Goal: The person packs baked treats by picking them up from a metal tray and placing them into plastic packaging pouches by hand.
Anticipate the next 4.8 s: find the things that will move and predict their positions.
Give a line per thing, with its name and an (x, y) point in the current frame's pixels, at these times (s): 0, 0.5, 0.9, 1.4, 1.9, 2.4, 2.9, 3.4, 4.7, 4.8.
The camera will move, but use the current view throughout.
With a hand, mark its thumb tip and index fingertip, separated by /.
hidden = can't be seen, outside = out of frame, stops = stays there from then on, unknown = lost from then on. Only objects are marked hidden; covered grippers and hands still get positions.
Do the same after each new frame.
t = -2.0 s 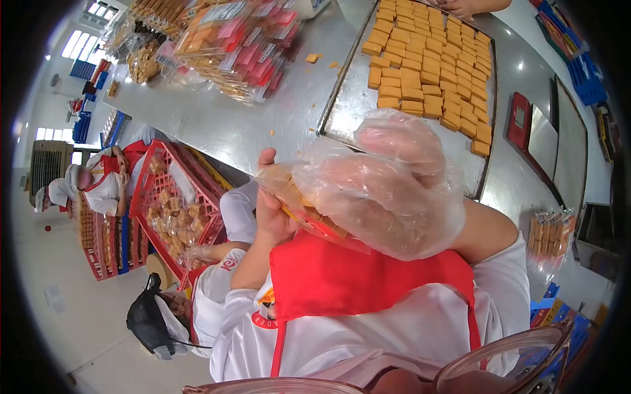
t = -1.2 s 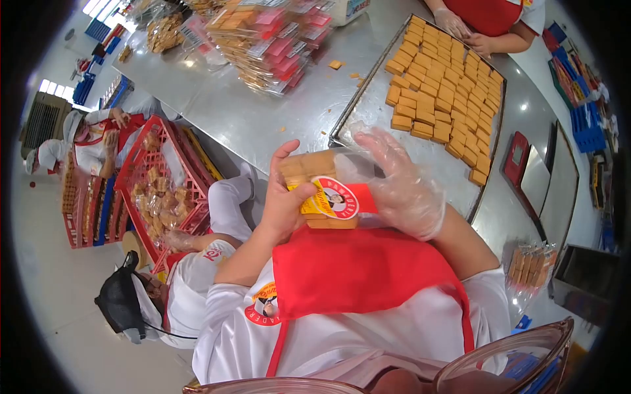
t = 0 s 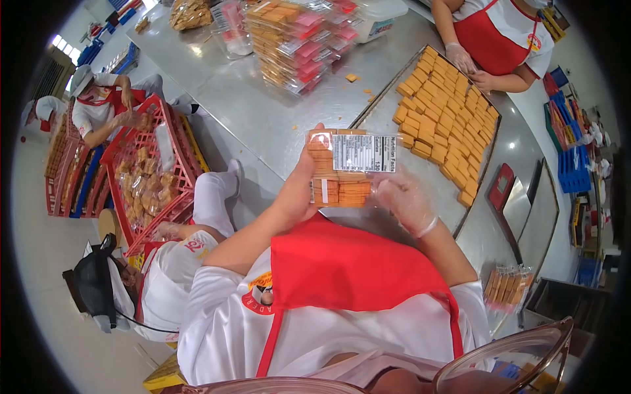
filled clear biscuit pouch with red label: (350, 168) (391, 161) (521, 206) (515, 212) stops
left hand: (309, 155)/(324, 131) (323, 166)/(332, 134) (286, 133)/(284, 117) (308, 146)/(309, 128) (306, 146)/(306, 131) (306, 146)/(306, 131) (305, 145)/(304, 132) (300, 140)/(300, 132) (307, 152)/(308, 143) (307, 151)/(308, 142)
right hand: (379, 187)/(369, 179) (429, 165)/(428, 167) (530, 228)/(525, 220) (510, 242)/(497, 240) (506, 238)/(494, 238) (518, 259)/(513, 248) (521, 242)/(512, 239) (523, 256)/(518, 249) (514, 240)/(503, 236) (517, 238)/(505, 232)

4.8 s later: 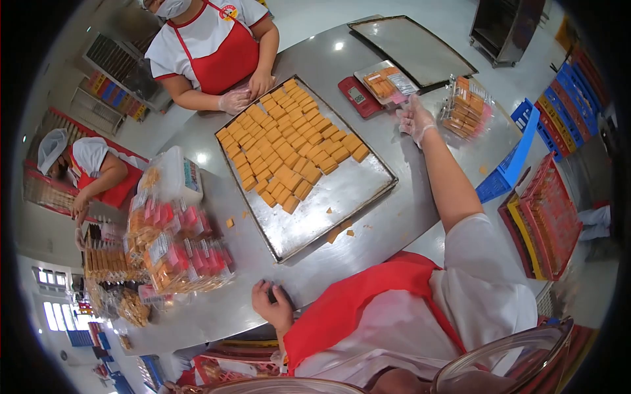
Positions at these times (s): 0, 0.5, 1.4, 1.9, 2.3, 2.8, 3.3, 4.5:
filled clear biscuit pouch with red label: (386, 84) (384, 82) (344, 131) (345, 268) (348, 273) (336, 272) (334, 270) (339, 257)
single golden biscuit: hidden hidden hidden hidden (322, 162) (318, 158) (339, 254) hidden
left hand: (275, 289)/(269, 285) (267, 289)/(263, 286) (277, 278)/(266, 272) (333, 284)/(324, 269) (335, 288)/(328, 277) (328, 288)/(316, 277) (330, 284)/(318, 271) (340, 269)/(330, 256)
right hand: (413, 96)/(405, 107) (410, 78)/(406, 84) (362, 128)/(365, 132) (330, 167)/(325, 162) (333, 169)/(328, 164) (330, 165)/(326, 160) (351, 245)/(343, 244) (341, 249)/(330, 244)

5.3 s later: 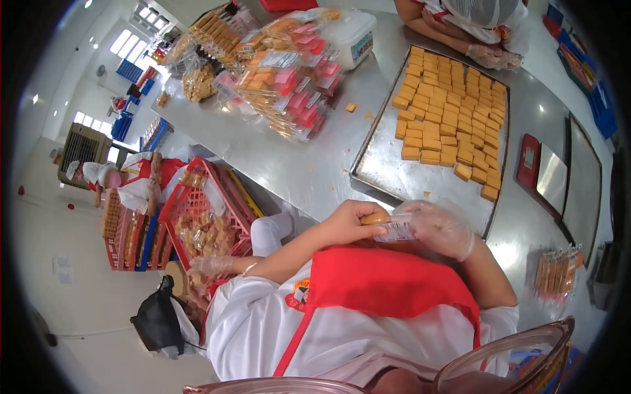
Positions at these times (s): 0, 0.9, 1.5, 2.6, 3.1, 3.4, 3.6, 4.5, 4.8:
filled clear biscuit pouch with red label: (387, 226) (257, 62) (270, 65) stops
clear plastic pouch with nutrition label: hidden hidden hidden (230, 94) (246, 143) (292, 177) (286, 167) stops
left hand: (383, 233)/(385, 221) (248, 46)/(236, 40) (242, 39)/(238, 31) (221, 88)/(223, 91) (260, 158)/(255, 160) (315, 179)/(313, 177) (314, 170)/(313, 163) (319, 165)/(316, 160) (320, 164)/(317, 158)
right hand: (410, 238)/(400, 226) (391, 233)/(385, 228) (391, 231)/(386, 228) (386, 234)/(382, 237) (387, 244)/(383, 238) (447, 212)/(443, 202) (477, 179)/(477, 171) (454, 273)/(435, 268) (446, 276)/(422, 271)

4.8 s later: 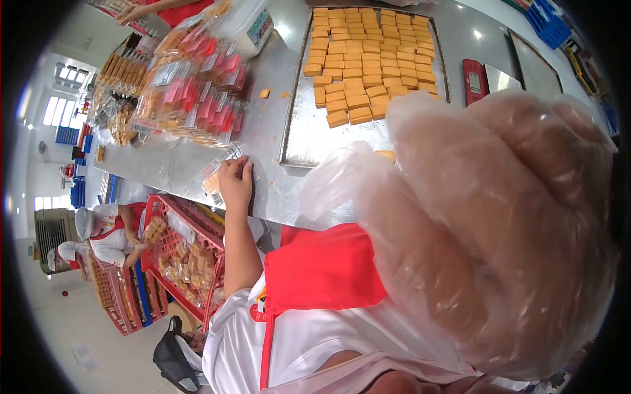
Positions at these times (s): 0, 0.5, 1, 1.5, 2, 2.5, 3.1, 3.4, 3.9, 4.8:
clear plastic pouch with nutrition label: (221, 175) (220, 178) (223, 177) (224, 174) (270, 174) (334, 174) (341, 147) (324, 103) (300, 124) (334, 183)
stack of golden biscuits: hidden (351, 118) (373, 155) (375, 122) (385, 126) (361, 116) (325, 102) (298, 94) (267, 104) (302, 183)
left hand: (249, 163)/(244, 158) (249, 167)/(243, 164) (229, 165)/(231, 168) (237, 169)/(236, 167) (267, 166)/(267, 167) (335, 157)/(332, 161) (337, 142)/(336, 146) (247, 134)/(267, 109) (278, 131)/(295, 101) (304, 196)/(307, 178)
right hand: (386, 272)/(349, 277) (368, 121)/(359, 111) (381, 153)/(383, 147) (380, 126)/(368, 110) (394, 138)/(383, 116) (338, 202)/(331, 189) (329, 160)/(316, 149) (311, 128)/(298, 112) (290, 148)/(280, 108) (320, 198)/(310, 182)

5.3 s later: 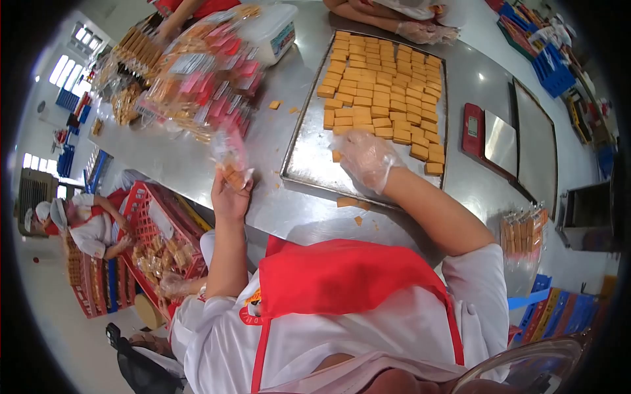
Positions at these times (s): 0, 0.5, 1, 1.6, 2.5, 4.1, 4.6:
clear plastic pouch with nutrition label: (232, 158) (239, 161) (244, 158) (275, 163) (294, 181) (302, 200) (301, 204)
stack of golden biscuits: (234, 176) (238, 177) (238, 177) (247, 180) (264, 189) (273, 198) (271, 209)
stack of golden biscuits: (339, 153) (332, 166) (353, 149) (355, 140) (344, 188) hidden (334, 215)
left hand: (216, 173)/(229, 162) (223, 167)/(236, 156) (223, 166)/(239, 155) (242, 178)/(250, 163) (263, 186)/(271, 174) (279, 201)/(290, 192) (273, 222)/(275, 203)
right hand: (347, 161)/(341, 146) (339, 169)/(334, 165) (361, 156)/(353, 139) (353, 161)/(363, 123) (355, 199)/(348, 164) (350, 219)/(344, 203) (344, 222)/(334, 199)

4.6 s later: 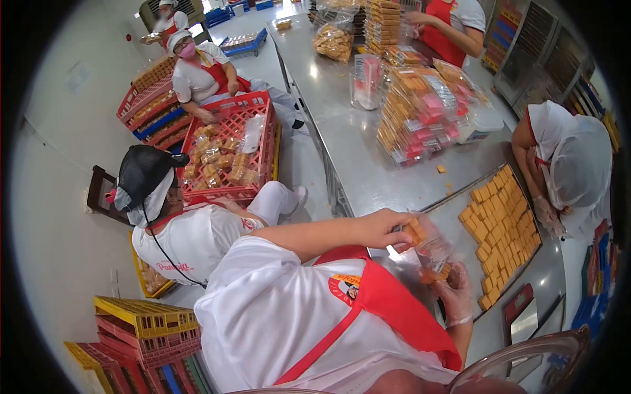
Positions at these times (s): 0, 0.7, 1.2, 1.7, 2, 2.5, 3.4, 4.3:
clear plastic pouch with nutrition label: (430, 248) (441, 269) (445, 272) (447, 268) (446, 278) (449, 274) (450, 267) (448, 257)
stack of golden biscuits: (414, 232) (421, 253) (425, 247) (426, 245) (429, 257) (435, 258) (430, 249) (427, 237)
stack of golden biscuits: (437, 273) hidden hidden (464, 266) (454, 275) (453, 275) (454, 262) (452, 243)
left hand: (409, 241)/(417, 231) (413, 264)/(423, 252) (420, 259)/(428, 250) (425, 253)/(431, 246) (428, 272)/(438, 258) (435, 274)/(447, 262) (434, 268)/(444, 254) (436, 258)/(444, 244)
right hand: (436, 283)/(443, 264) (445, 283)/(454, 257) (457, 280)/(452, 256) (472, 278)/(456, 259) (464, 276)/(446, 265) (454, 278)/(446, 268) (460, 271)/(457, 258) (452, 270)/(470, 261)

